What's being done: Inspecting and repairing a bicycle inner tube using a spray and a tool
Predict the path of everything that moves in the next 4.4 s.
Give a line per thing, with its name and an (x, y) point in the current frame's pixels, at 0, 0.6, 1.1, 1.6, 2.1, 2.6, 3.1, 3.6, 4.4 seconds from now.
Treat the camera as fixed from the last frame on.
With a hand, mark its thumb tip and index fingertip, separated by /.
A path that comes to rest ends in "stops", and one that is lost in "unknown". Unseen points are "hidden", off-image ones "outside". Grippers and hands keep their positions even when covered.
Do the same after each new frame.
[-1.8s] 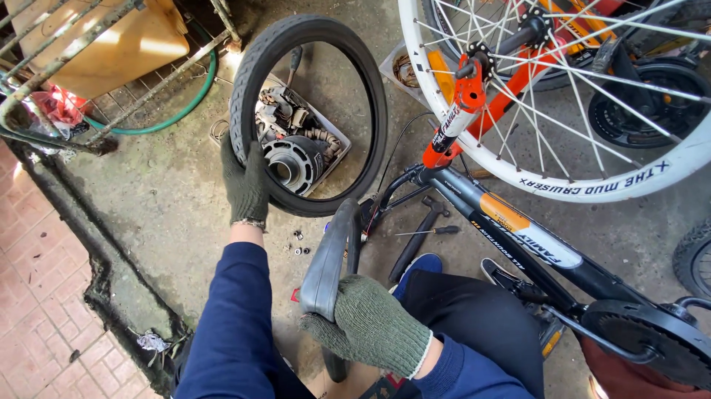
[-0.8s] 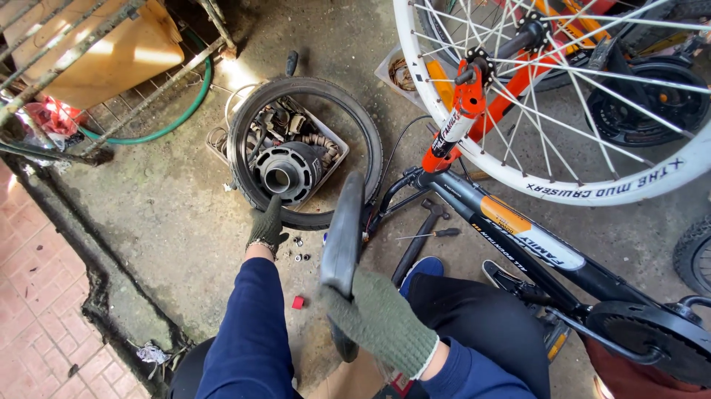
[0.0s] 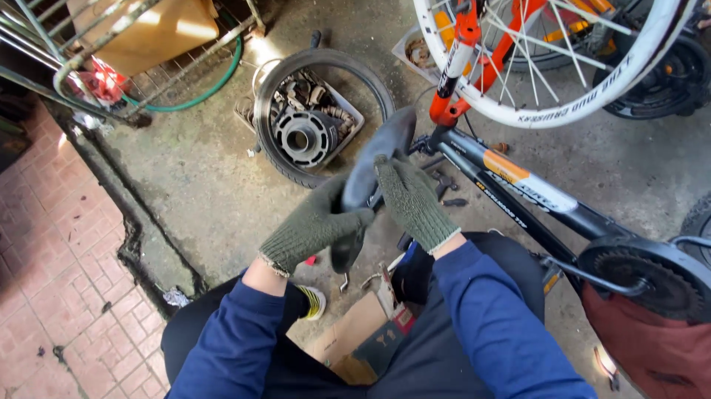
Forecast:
gray rubber inner tube: (369, 186) (281, 208) (332, 217) (365, 199) (350, 286) (352, 355) (376, 331) (357, 313) (346, 304)
left hand: (368, 213)/(365, 178) (295, 195)/(294, 175) (312, 254)/(320, 210) (256, 221)/(250, 206) (105, 285)/(96, 252) (237, 318)/(184, 255) (349, 253)/(322, 219) (271, 219)/(260, 216) (302, 339)/(296, 310)
right hand: (381, 165)/(380, 168) (377, 225)/(394, 217) (369, 212)/(357, 176) (465, 170)/(483, 153) (575, 250)/(608, 202) (469, 310)/(500, 268) (483, 289)/(505, 251) (459, 239)/(477, 208) (402, 305)/(404, 276)

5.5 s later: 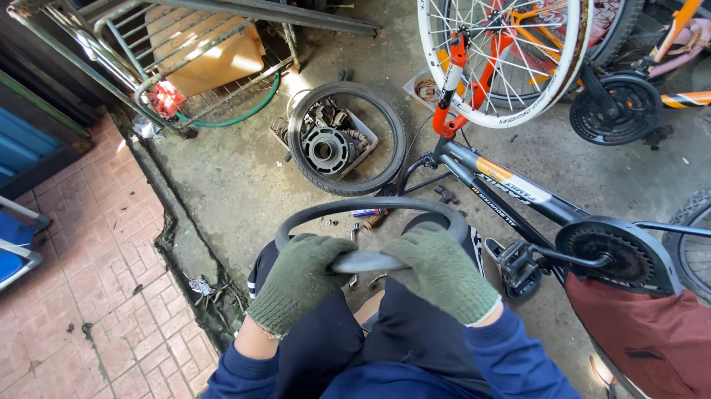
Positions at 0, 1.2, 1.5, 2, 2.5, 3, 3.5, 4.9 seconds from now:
gray rubber inner tube: (371, 235) (355, 237) (365, 228) (390, 239) (381, 227) (372, 234) stops
left hand: (349, 275)/(352, 246) (334, 283)/(339, 244) (343, 280)/(346, 277) (362, 263)/(377, 254) (368, 260)/(376, 258) (357, 261)/(358, 245) (361, 266)/(362, 249) (372, 286)/(372, 267)
right hand: (389, 274)/(385, 249) (374, 280)/(372, 251) (397, 272)/(395, 248) (393, 275)/(402, 264) (393, 279)/(389, 275) (380, 290)/(392, 254) (388, 271)/(396, 252) (391, 283)/(394, 265)

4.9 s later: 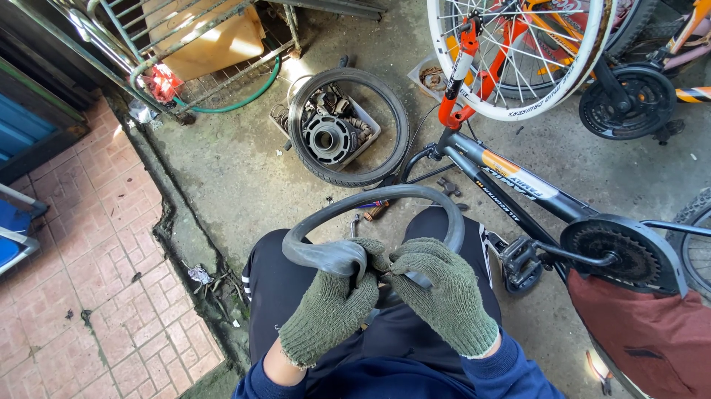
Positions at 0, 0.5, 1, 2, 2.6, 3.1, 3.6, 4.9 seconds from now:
gray rubber inner tube: (373, 233) (376, 232) (384, 240) (363, 259) (370, 247) (373, 255) (370, 263) (279, 177)
left hand: (373, 284)/(374, 265) (375, 281)/(377, 254) (306, 230)/(328, 225) (271, 261)/(272, 255) (258, 255)/(250, 228) (267, 253)/(258, 232) (334, 345)/(345, 297) (279, 190)/(255, 161)
right hand: (393, 282)/(397, 264) (386, 281)/(393, 264) (379, 291)/(387, 276) (435, 273)/(442, 249) (479, 228)/(483, 213) (480, 248)/(500, 230) (399, 320)/(411, 319) (387, 262)/(387, 263)

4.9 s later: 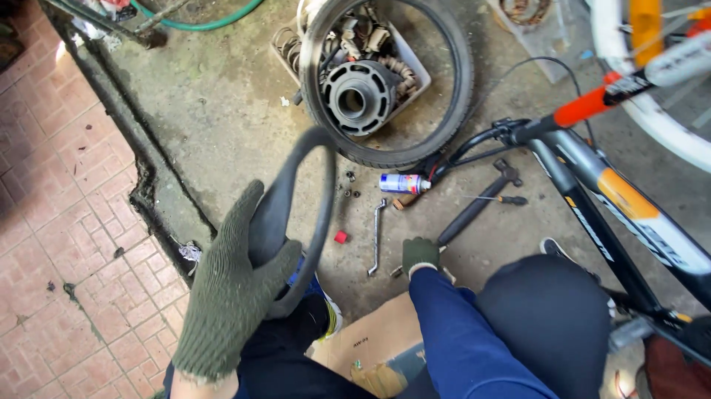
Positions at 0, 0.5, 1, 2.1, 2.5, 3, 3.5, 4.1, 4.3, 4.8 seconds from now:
gray rubber inner tube: (291, 222) (297, 204) (250, 231) (437, 388) (442, 378) (475, 397) (454, 372) outside outside outside
small pale-handled brush: (442, 273) (426, 260) (399, 195) (575, 340) (579, 338) (613, 338) (607, 337) (557, 382) (393, 373) (306, 361)
left hand: (292, 249)/(253, 189) (302, 251)/(259, 186) (235, 250)/(149, 171) (314, 368)/(261, 318) (331, 366)/(290, 293) (394, 387)/(378, 324) (341, 340)/(362, 322) (283, 396)/(299, 380) outside/(309, 353) outside/(277, 351)
right hand: (413, 253)/(412, 253) (404, 254)/(407, 252) (396, 197)/(397, 194) (552, 362)/(567, 332) (554, 361)/(573, 320) (597, 362)/(617, 320) (609, 364)/(621, 330) outside/(567, 390) outside/(427, 373) (345, 383)/(325, 353)

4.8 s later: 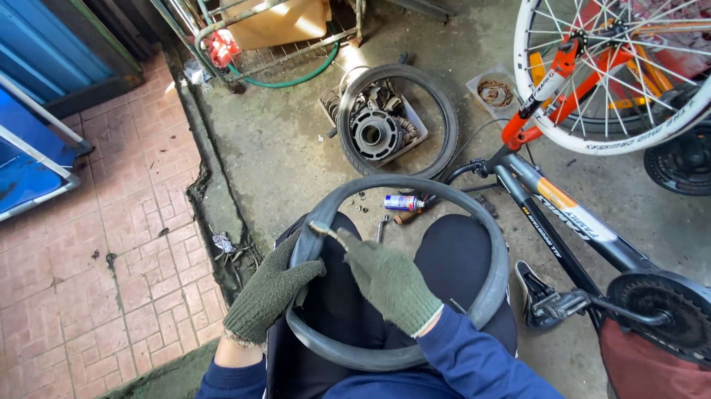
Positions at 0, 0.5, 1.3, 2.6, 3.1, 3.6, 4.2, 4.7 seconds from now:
gray rubber inner tube: (397, 272) (397, 273) (397, 281) (424, 262) (380, 189) (285, 178) (329, 213) (307, 227)
small pale-handled brush: (332, 236) (346, 220) (342, 224) (376, 333) (381, 291) (394, 251) (335, 224) (337, 228)
left hand: (322, 268)/(314, 227) (312, 281)/(312, 244) (325, 253)/(300, 215) (323, 150)/(346, 141) (171, 71)/(278, 55) (236, 140)/(282, 110) (272, 181)/(330, 160) (264, 190)/(324, 166)
right hand: (355, 259)/(346, 231) (361, 253)/(352, 220) (355, 244)/(359, 233) (391, 362)/(404, 348) (398, 307)/(396, 287) (399, 283)/(400, 267) (351, 255)/(353, 231) (363, 263)/(357, 239)

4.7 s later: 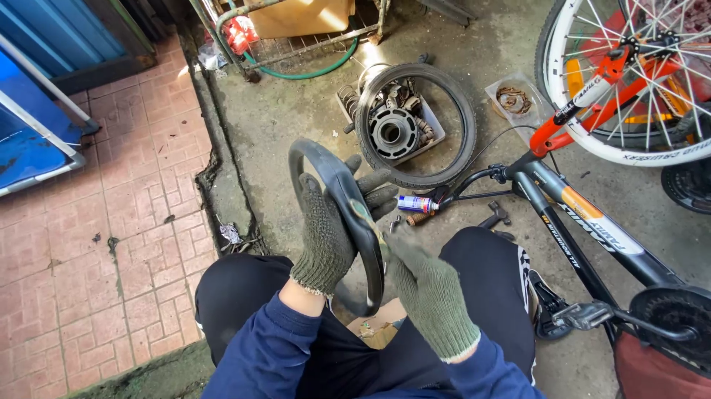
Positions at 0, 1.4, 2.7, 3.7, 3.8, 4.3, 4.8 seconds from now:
gray rubber inner tube: (340, 222) (337, 215) (337, 206) (348, 208) (341, 202) (345, 211) (337, 206)
small pale-handled brush: (371, 225) (360, 206) (359, 229) (360, 210) (362, 224) (384, 223) (381, 215)
left hand: (302, 180)/(358, 160) (314, 178)/(361, 166) (288, 176)/(346, 163) (309, 176)/(368, 168) (301, 176)/(358, 166) (318, 177)/(364, 169) (320, 173)/(350, 159)
right hand: (396, 263)/(391, 238) (382, 251)/(378, 222) (375, 267)/(377, 259) (378, 256)/(378, 244) (377, 267)/(381, 258) (373, 254)/(382, 248) (398, 250)/(404, 230)

